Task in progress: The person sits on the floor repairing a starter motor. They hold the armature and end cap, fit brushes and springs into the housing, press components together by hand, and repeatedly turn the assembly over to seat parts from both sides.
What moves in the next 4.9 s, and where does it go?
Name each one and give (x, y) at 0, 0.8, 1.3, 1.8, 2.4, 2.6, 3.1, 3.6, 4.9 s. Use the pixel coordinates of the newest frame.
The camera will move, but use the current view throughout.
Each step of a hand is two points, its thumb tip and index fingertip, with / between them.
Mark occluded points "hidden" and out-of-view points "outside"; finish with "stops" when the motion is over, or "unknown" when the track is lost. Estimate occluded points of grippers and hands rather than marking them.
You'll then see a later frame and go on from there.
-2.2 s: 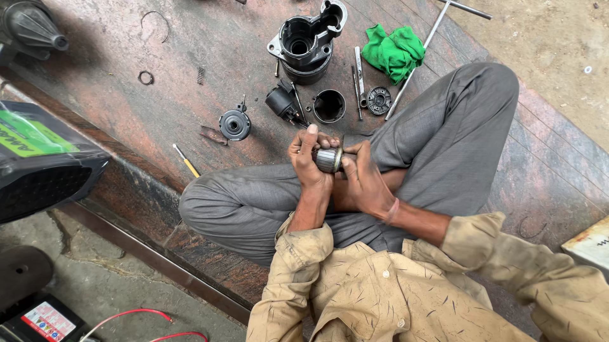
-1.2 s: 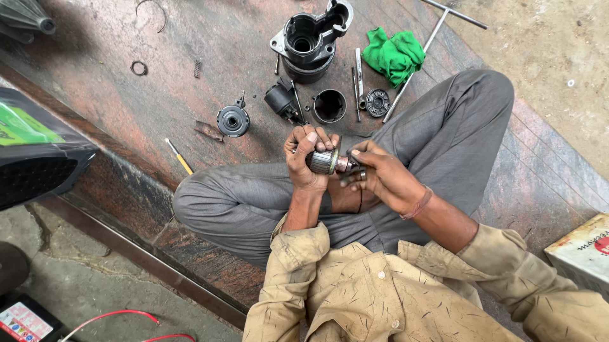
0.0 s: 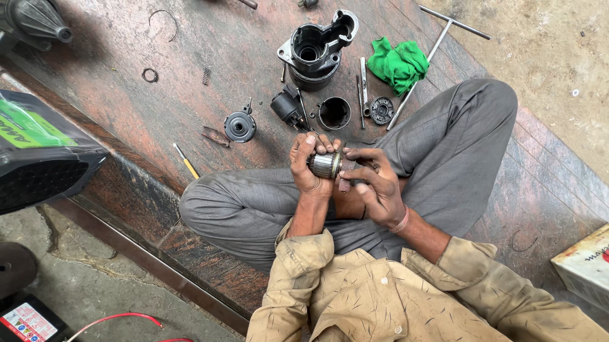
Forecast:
dark brown sandpaper strip: (346, 175) (348, 164) hidden hidden hidden hidden hidden (348, 179) (343, 159)
left hand: (311, 137)/(309, 153) (322, 142)/(315, 155) (319, 142)/(317, 149) (320, 143)/(316, 155) (323, 136)/(318, 153) (318, 135)/(315, 149) (313, 131)/(313, 148) (323, 144)/(316, 156) (313, 137)/(309, 151)
right hand: (356, 187)/(345, 177) (351, 164)/(353, 153) (346, 173)/(348, 164) (348, 180)/(350, 168) (360, 163)/(360, 164) (343, 170)/(347, 162) (352, 160)/(353, 159) (342, 166)/(337, 175) (347, 158)/(346, 162)

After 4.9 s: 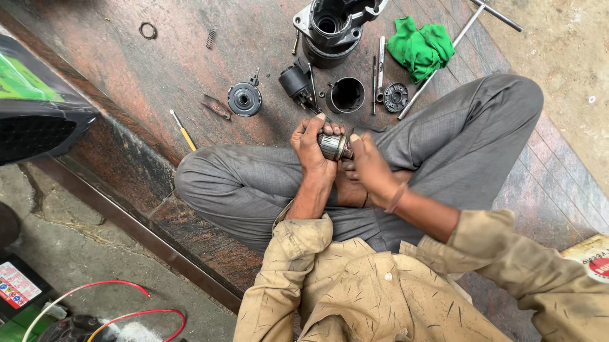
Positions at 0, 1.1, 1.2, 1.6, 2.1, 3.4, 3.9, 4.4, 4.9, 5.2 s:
dark brown sandpaper strip: (348, 143) (349, 142) (351, 142) (352, 144) (353, 154) (354, 159) (353, 145) (366, 160) (359, 156) (355, 157)
right hand: (352, 142)/(351, 147) (346, 159)/(348, 150) (350, 153)/(358, 140) (356, 151)/(361, 143) (351, 164)/(356, 144) (364, 138)/(360, 143) (348, 153)/(353, 142) (375, 136)/(361, 146) (357, 151)/(358, 144) (350, 159)/(355, 146)

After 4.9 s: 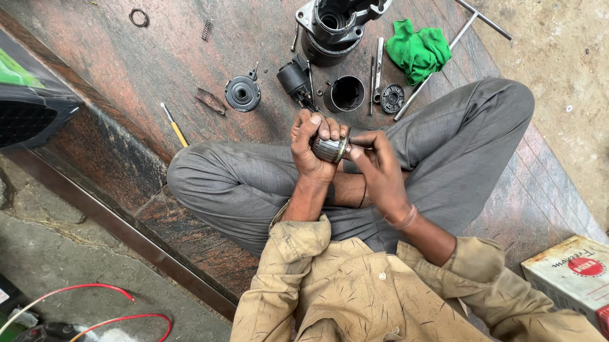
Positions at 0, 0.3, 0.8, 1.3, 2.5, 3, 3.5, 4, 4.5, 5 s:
small steel armature with copper commutator: (330, 149) (331, 148) (331, 150) (315, 144) hidden hidden hidden (364, 95) (363, 98) (363, 101)
dark brown sandpaper strip: (355, 156) (353, 157) (351, 155) hidden hidden hidden hidden (387, 109) (366, 127) hidden
left hand: (317, 119)/(311, 133) (314, 118)/(310, 125) (317, 120)/(310, 131) (299, 117)/(299, 127) unknown
right hand: (353, 151)/(354, 143) (347, 158)/(353, 146) (347, 158)/(355, 144) (329, 158)/(337, 139) (358, 109)/(352, 130) unknown

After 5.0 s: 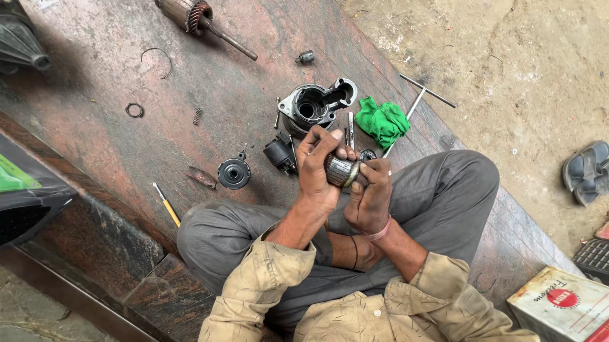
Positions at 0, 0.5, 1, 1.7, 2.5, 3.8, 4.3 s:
small steel armature with copper commutator: (343, 172) (342, 171) (343, 172) (346, 172) (353, 183) (350, 183) (338, 174)
left hand: (336, 134)/(328, 145) (342, 136)/(324, 148) (339, 136)/(324, 150) (344, 138)/(327, 152) (351, 149)/(334, 162) (348, 150)/(338, 161) (326, 139)/(327, 152)
right hand: (356, 179)/(364, 167) (361, 159)/(346, 161) (366, 166)/(359, 166) (364, 166)/(354, 170) (371, 181)/(363, 181) (370, 179)/(363, 187) (349, 190)/(357, 170)

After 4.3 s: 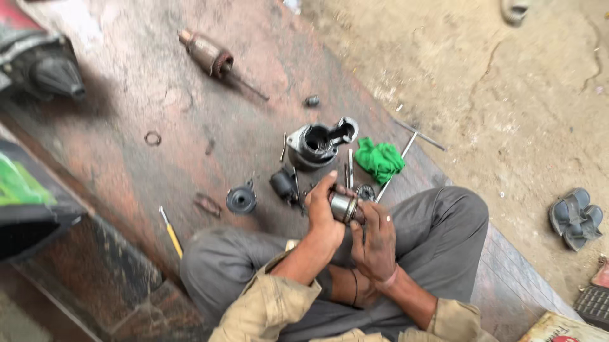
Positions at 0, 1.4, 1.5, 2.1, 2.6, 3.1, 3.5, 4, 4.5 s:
small steel armature with copper commutator: (343, 207) (339, 207) (341, 210) (326, 194) (321, 192) (319, 194) (321, 199) (325, 203) (322, 208)
dark brown sandpaper strip: (358, 216) (327, 240) (326, 237) (331, 223) (328, 232) (326, 232) (330, 228) (334, 223) (337, 219)
left hand: (332, 174)/(332, 186) (340, 176)/(333, 185) (349, 180)/(342, 187) (321, 162)/(314, 174) (316, 155)/(309, 167) (312, 158)/(302, 170) (315, 161)/(311, 171) (318, 171)/(311, 180) (315, 173)/(308, 185)
right hand: (353, 223)/(361, 203) (348, 206)/(345, 215) (354, 210)/(348, 217) (344, 199)/(344, 193) (342, 197)/(340, 195) (337, 194)/(337, 191) (342, 206)/(343, 200) (344, 205)/(343, 200) (337, 223)/(343, 210)

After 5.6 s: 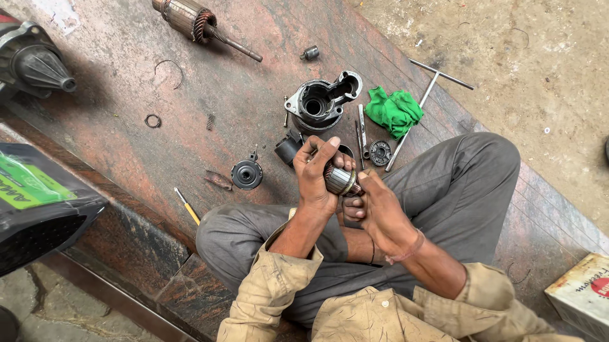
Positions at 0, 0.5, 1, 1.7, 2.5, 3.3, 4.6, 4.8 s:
dark brown sandpaper strip: (346, 213) (348, 216) (356, 199) hidden hidden hidden hidden hidden
left hand: (334, 142)/(324, 156) (338, 142)/(326, 157) (339, 143)/(329, 156) (348, 146)/(335, 156) (348, 144)/(334, 158) (347, 143)/(334, 158) (339, 141)/(331, 154) (342, 143)/(330, 156)
right hand: (365, 178)/(360, 176) (366, 183)/(363, 180) (366, 185)/(368, 177) (371, 182)/(373, 178) (372, 184)/(371, 184) (366, 189)/(373, 176) (361, 180)/(366, 170) (367, 176)/(364, 171)

